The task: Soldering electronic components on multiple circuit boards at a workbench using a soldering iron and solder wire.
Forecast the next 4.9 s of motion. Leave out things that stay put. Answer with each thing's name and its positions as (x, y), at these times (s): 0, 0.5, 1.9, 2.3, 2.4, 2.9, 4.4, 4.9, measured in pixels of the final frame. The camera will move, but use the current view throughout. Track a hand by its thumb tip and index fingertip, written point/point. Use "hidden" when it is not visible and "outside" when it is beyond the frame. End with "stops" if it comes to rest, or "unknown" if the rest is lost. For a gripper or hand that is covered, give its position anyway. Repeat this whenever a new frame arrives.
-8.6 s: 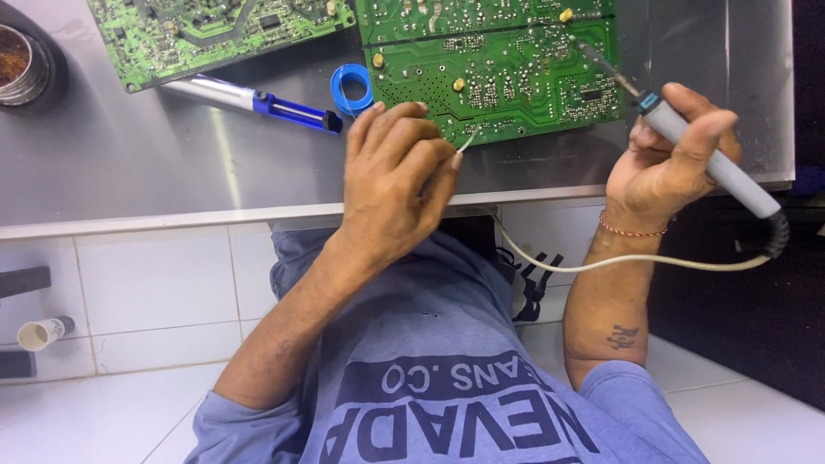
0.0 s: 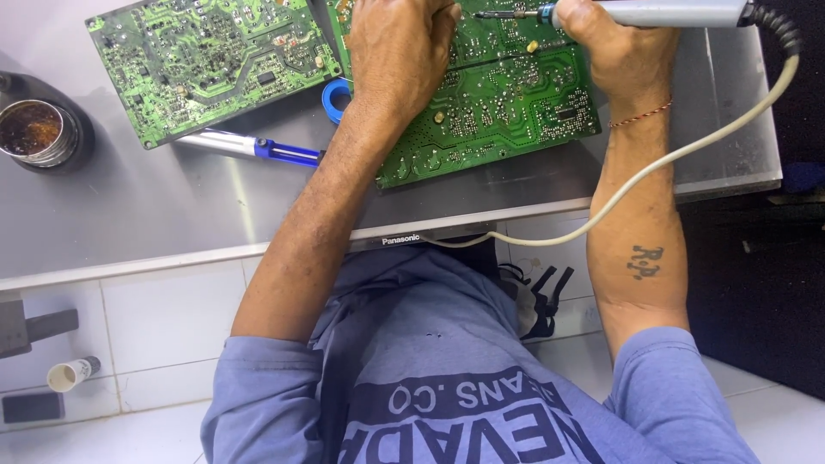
grey-handled soldering iron: (616, 13) (614, 14) hidden hidden hidden (615, 10) (629, 5) (675, 14)

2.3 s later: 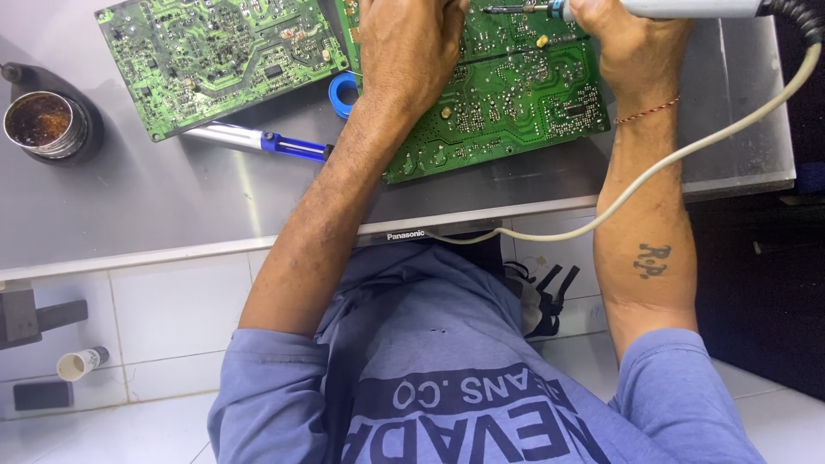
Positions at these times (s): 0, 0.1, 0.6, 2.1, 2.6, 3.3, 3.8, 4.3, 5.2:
grey-handled soldering iron: hidden hidden (627, 6) outside (689, 9) (691, 0) outside outside outside

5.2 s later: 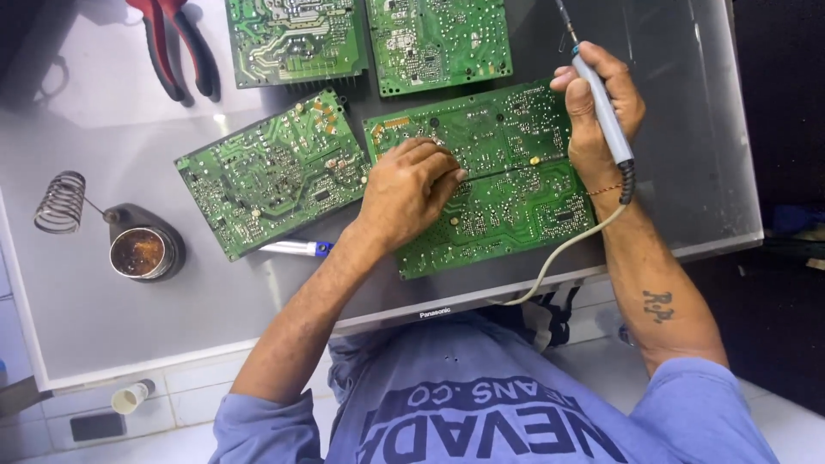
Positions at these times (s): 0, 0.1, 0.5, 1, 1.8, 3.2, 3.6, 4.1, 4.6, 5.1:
grey-handled soldering iron: (596, 93) (596, 97) (629, 136) (638, 179) (617, 186) (595, 184) (596, 186) (594, 184) (587, 180) (586, 178)
left hand: (464, 170)/(453, 172) (462, 174)/(454, 172) (461, 173)/(455, 169) (457, 130)/(463, 126) (466, 140)/(463, 136) (464, 139)/(461, 140) (463, 139)/(461, 139) (461, 141)/(463, 141) (464, 139)/(459, 144) (463, 139)/(457, 145)
right hand: (575, 82)/(580, 50) (573, 82)/(582, 53) (604, 137)/(634, 89) (624, 161)/(609, 163) (604, 164)/(595, 170) (575, 162)/(568, 165) (578, 164)/(571, 166) (577, 163)/(567, 165) (565, 158)/(561, 161) (567, 158)/(563, 157)

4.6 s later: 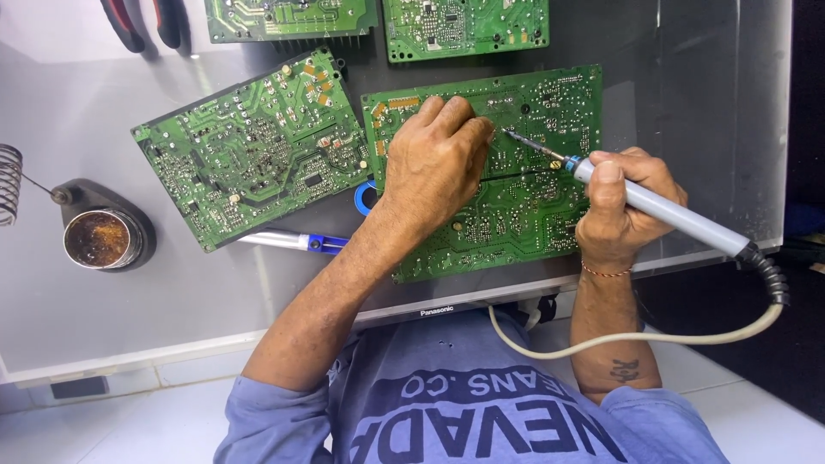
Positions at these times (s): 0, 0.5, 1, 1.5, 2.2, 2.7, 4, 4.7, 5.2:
left hand: (485, 128)/(479, 134) (484, 128)/(476, 135) (483, 127)/(479, 131) (481, 129)/(477, 132) (482, 126)/(476, 132) (483, 126)/(476, 131) (486, 126)/(477, 134) (483, 125)/(479, 131) (491, 119)/(482, 111)
right hand: (608, 166)/(597, 164) (610, 166)/(601, 161) (608, 167)/(600, 164) (608, 166)/(597, 164) (606, 166)/(595, 164) (610, 167)/(601, 163) (604, 165)/(597, 165) (617, 172)/(611, 173) (618, 173)/(611, 174)

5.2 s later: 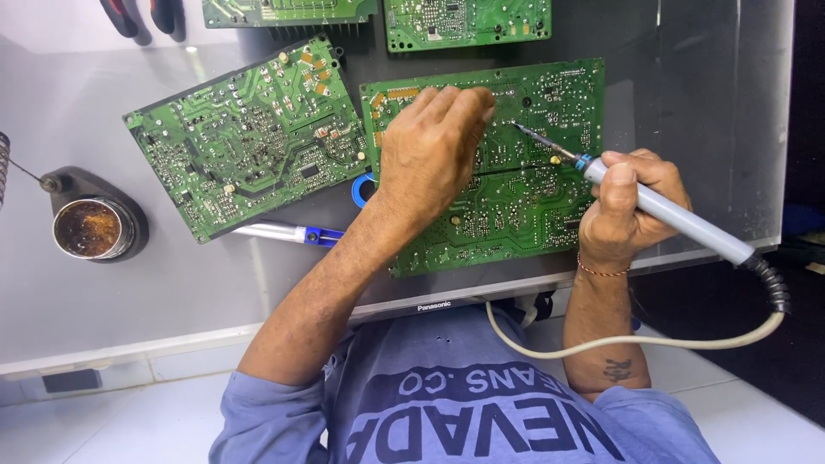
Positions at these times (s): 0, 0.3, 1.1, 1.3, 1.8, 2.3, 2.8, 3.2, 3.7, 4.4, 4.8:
grey-handled soldering iron: (637, 195) (642, 198) (642, 202) (639, 199) (633, 200) (632, 200) (627, 201) stops
thin solder wire: (498, 116) (499, 95) (507, 117) stops
left hand: (492, 111)/(483, 103) (487, 90)/(482, 80) (491, 101)/(486, 102) (495, 103)/(485, 98) (496, 103)/(487, 97) (495, 102)/(483, 98) (496, 106)/(482, 105) (495, 106)/(482, 109) stops

